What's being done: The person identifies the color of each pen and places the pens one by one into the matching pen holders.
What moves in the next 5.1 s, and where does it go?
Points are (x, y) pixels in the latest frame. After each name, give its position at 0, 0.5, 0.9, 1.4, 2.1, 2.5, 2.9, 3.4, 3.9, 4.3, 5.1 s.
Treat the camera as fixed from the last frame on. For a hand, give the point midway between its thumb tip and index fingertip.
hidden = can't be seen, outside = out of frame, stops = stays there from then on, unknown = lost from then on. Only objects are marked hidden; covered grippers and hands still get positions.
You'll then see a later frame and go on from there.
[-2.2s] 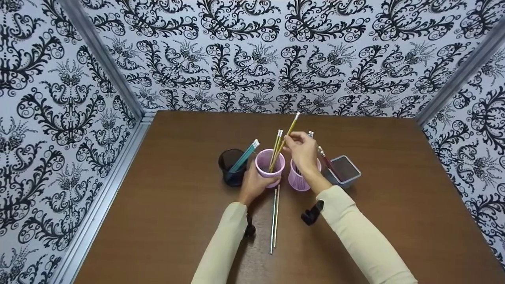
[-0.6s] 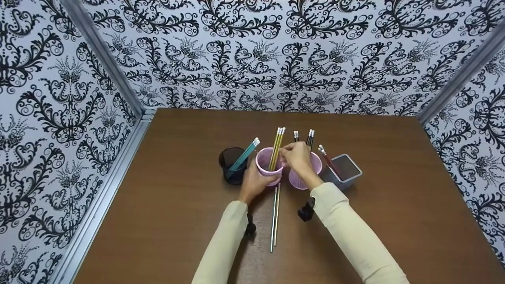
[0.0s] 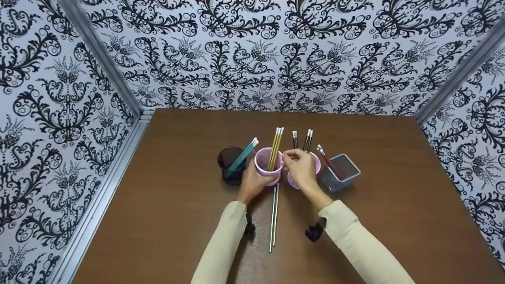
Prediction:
yellow pencil: (276, 215) (276, 215) (276, 215) (277, 215) (283, 215) (286, 207) (288, 190) (285, 177) (286, 160) (289, 150) (271, 149)
right hand: (285, 158) (285, 178) (282, 195) (279, 202) (282, 201) (286, 192) (290, 176) (289, 164) (293, 149) (299, 139) (285, 149)

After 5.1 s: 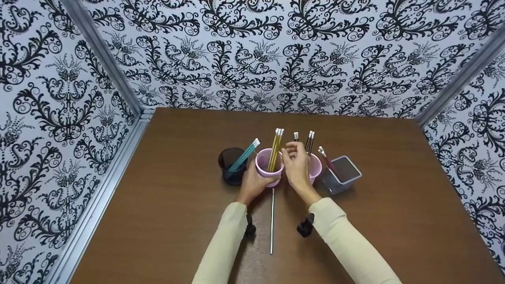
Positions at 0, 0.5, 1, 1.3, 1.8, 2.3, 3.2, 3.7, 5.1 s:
teal pencil: (272, 221) (272, 221) (272, 221) (272, 221) (272, 221) (272, 221) (263, 226) (252, 199) (250, 155)
left hand: (272, 168) (271, 168) (269, 172) (259, 185) (234, 184) (229, 171) stops
right hand: (286, 150) (285, 154) (286, 161) (283, 171) (276, 192) (272, 207) (262, 210) (252, 184) (260, 149)

